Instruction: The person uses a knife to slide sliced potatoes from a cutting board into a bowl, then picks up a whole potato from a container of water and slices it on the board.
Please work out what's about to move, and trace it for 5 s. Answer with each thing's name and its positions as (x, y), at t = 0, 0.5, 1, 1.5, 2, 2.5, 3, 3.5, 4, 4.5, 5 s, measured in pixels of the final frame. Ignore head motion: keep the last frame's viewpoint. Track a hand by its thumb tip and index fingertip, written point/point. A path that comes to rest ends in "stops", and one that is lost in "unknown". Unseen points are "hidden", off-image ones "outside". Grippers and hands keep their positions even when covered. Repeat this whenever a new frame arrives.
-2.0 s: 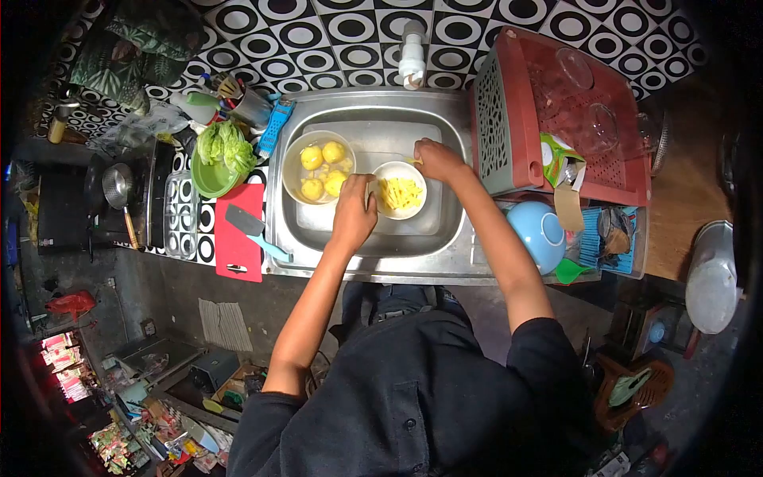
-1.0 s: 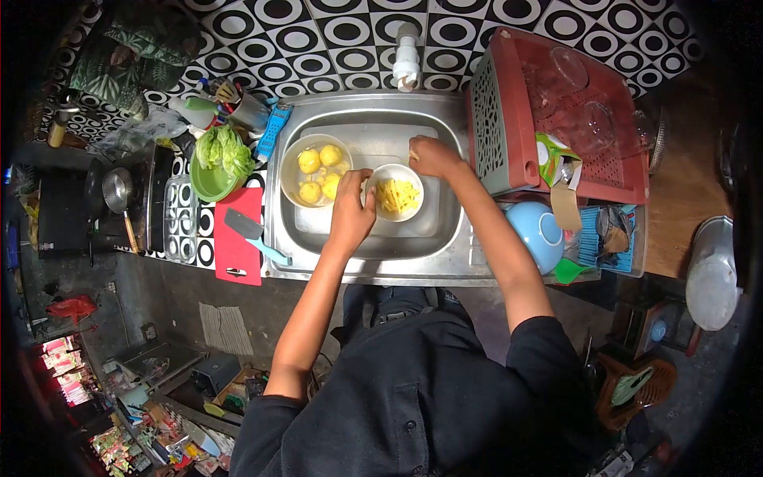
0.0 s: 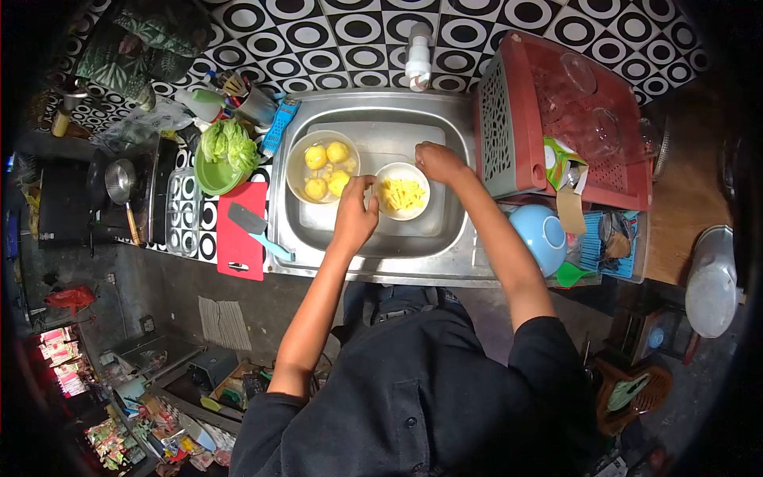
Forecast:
peeled yellow potato: (340, 182) (340, 182) (340, 182) (340, 182) (340, 182) (331, 187) (325, 182) (319, 178) (314, 173) (284, 180) (281, 185)
thin potato strip: hidden hidden hidden (423, 160) (403, 182) hidden hidden hidden hidden hidden hidden
left hand: (373, 195)/(372, 180) (369, 190)/(367, 174) (366, 191)/(364, 175) (355, 199)/(352, 185) (323, 217)/(318, 204) (291, 192)/(287, 176) (280, 193)/(280, 181) (269, 195)/(272, 181) (257, 197)/(260, 184) (267, 197)/(276, 185) (275, 189)/(286, 171)
right hand: (418, 164)/(422, 159) (418, 163)/(421, 160) (416, 164)/(419, 160) (423, 166)/(424, 159) (409, 188)/(402, 178) (335, 182)/(327, 164) (325, 194)/(321, 171) (321, 189)/(318, 177) (312, 187)/(316, 164) (287, 192)/(286, 173) (287, 200)/(279, 176)

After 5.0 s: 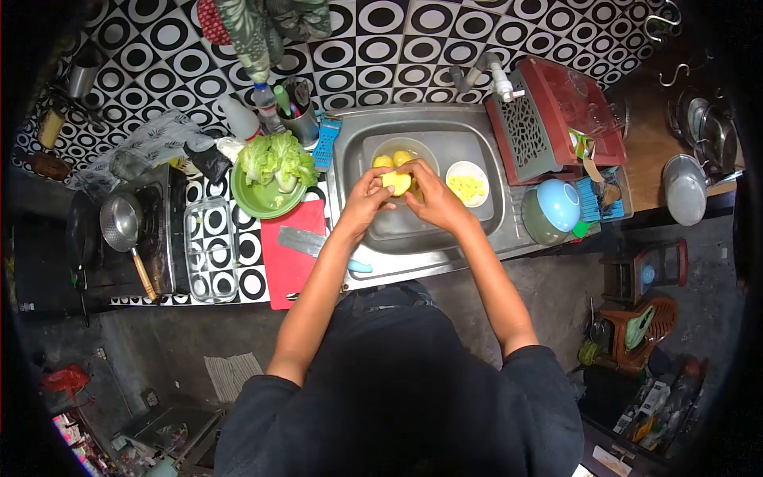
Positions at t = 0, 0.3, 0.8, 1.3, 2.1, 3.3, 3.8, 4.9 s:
peeled yellow potato: (397, 182) (399, 176) (407, 172) (415, 173) (393, 212) (280, 262) (285, 270) (285, 267)
left hand: (392, 186)/(393, 171) (401, 182)/(397, 162) (409, 182)/(400, 165) (417, 184)/(412, 167) (395, 214)/(391, 206) (281, 267)/(272, 257) (288, 276)/(281, 264) (290, 277)/(281, 260)
right hand: (408, 195)/(405, 171) (415, 187)/(407, 161) (415, 177)/(408, 161) (423, 177)/(419, 162) (407, 216)/(395, 202) (335, 279)/(335, 263) (326, 285)/(331, 275) (322, 292)/(323, 281)

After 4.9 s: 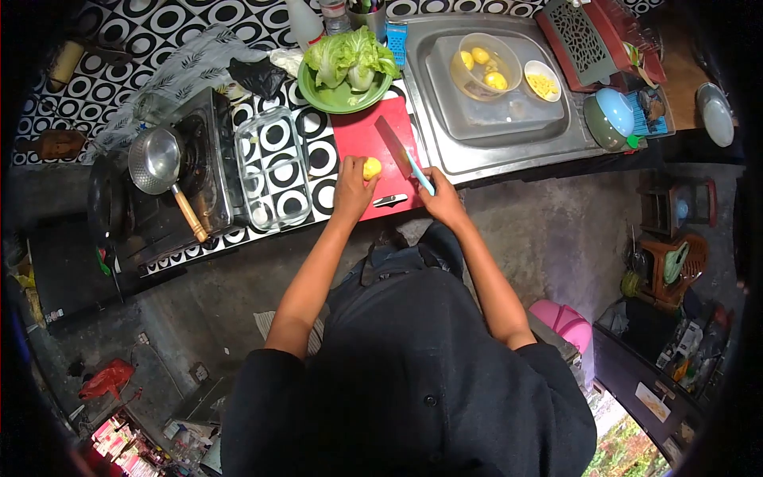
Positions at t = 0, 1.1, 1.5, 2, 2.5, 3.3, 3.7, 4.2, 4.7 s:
peeled yellow potato: (371, 168) (369, 159) (370, 162) (375, 166) (370, 159) (379, 154) stops
left hand: (379, 178)/(367, 158) (378, 168)/(367, 152) (377, 172)/(370, 153) (382, 174)/(373, 154) (375, 168)/(369, 148) (378, 159)/(374, 146) (379, 164)/(375, 151) (377, 159)/(369, 145) (372, 161)/(369, 152)
right hand: (422, 187)/(421, 175) (425, 202)/(424, 185) (422, 202)/(419, 185) (417, 202)/(413, 176) (418, 204)/(412, 174) (428, 198)/(423, 170) (431, 195)/(426, 168) (420, 201)/(412, 175) (417, 202)/(409, 176)

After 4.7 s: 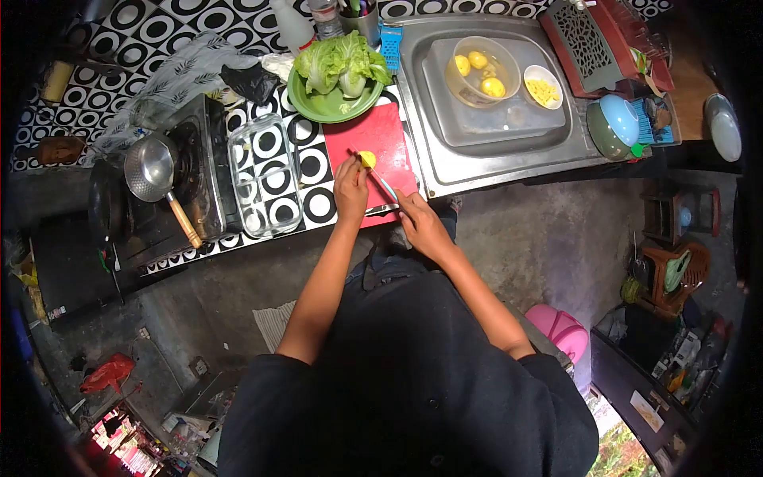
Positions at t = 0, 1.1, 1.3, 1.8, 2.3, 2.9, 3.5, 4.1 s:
knife with light blue handle: (380, 180) (375, 178) (371, 171) (367, 171) stops
right hand: (405, 215)/(397, 189) (406, 216)/(396, 189) (407, 217)/(392, 184) (400, 211)/(383, 173) (402, 213)/(382, 172) (400, 211)/(384, 172) (399, 210)/(383, 171) (395, 206)/(380, 167)

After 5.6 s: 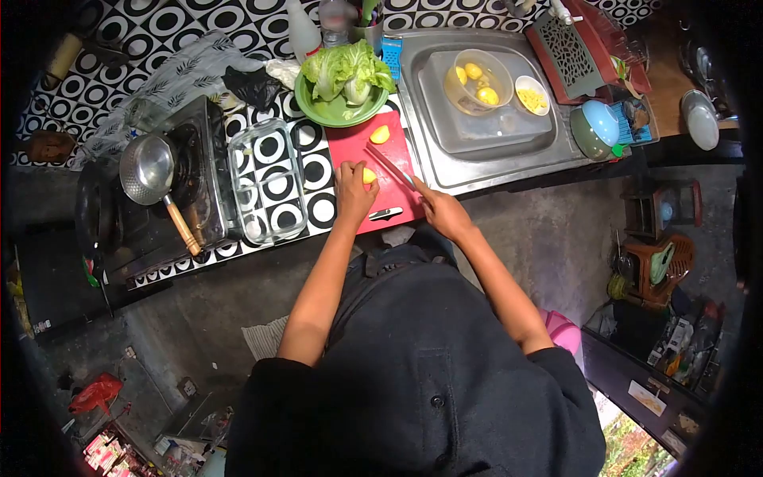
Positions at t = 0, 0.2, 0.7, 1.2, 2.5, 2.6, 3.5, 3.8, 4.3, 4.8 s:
knife with light blue handle: (392, 168) (401, 178) (402, 169) (405, 168) (397, 160) (396, 159) (379, 167) stops
peeled yellow potato: (367, 175) (362, 181) (366, 173) (364, 172) (362, 156) (360, 157) stops
left hand: (373, 181)/(364, 162) (370, 183)/(360, 174) (372, 178)/(366, 165) (372, 182)/(353, 163) (364, 163)/(359, 149) (363, 163)/(355, 150) (353, 159)/(351, 157) stops
right hand: (423, 202)/(415, 175) (429, 212)/(423, 185) (432, 202)/(424, 176) (439, 194)/(428, 171) (429, 189)/(419, 166) (424, 192)/(416, 166) (400, 198)/(394, 174) (399, 203)/(394, 179) (396, 205)/(394, 179) (401, 212)/(394, 174)

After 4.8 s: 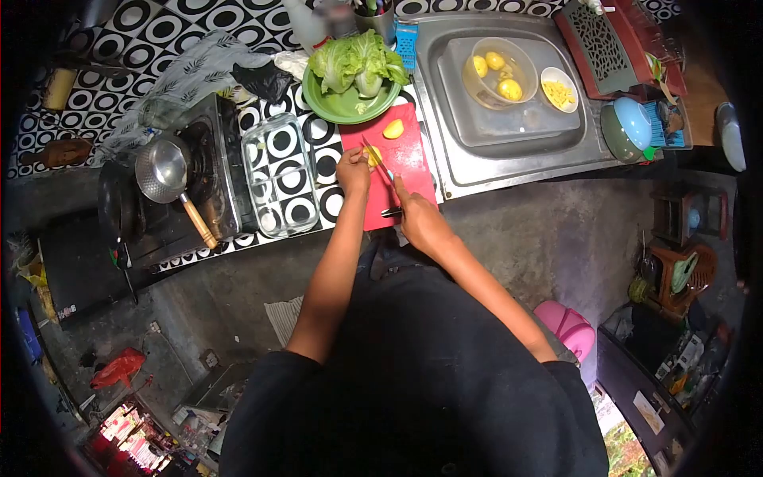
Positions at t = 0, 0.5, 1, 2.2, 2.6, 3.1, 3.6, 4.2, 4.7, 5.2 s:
knife with light blue handle: (383, 167) (379, 167) (377, 164) (374, 160) (375, 159) (371, 158) (373, 154) (388, 164) (402, 167) (419, 164)
left hand: (364, 153)/(363, 150) (367, 152)/(368, 151) (370, 152)/(369, 152) (369, 155)/(368, 154) (369, 154)/(369, 155) (366, 149)/(367, 149) (366, 150)/(367, 153) (360, 160)/(353, 158) (361, 165)/(355, 159) (368, 176)/(360, 165)
right hand: (408, 215)/(403, 175) (405, 215)/(395, 173) (405, 210)/(395, 171) (401, 205)/(392, 168) (395, 205)/(389, 168) (393, 200)/(384, 164) (395, 186)/(391, 158) (413, 193)/(408, 168) (433, 197)/(426, 172) (453, 192)/(443, 168)

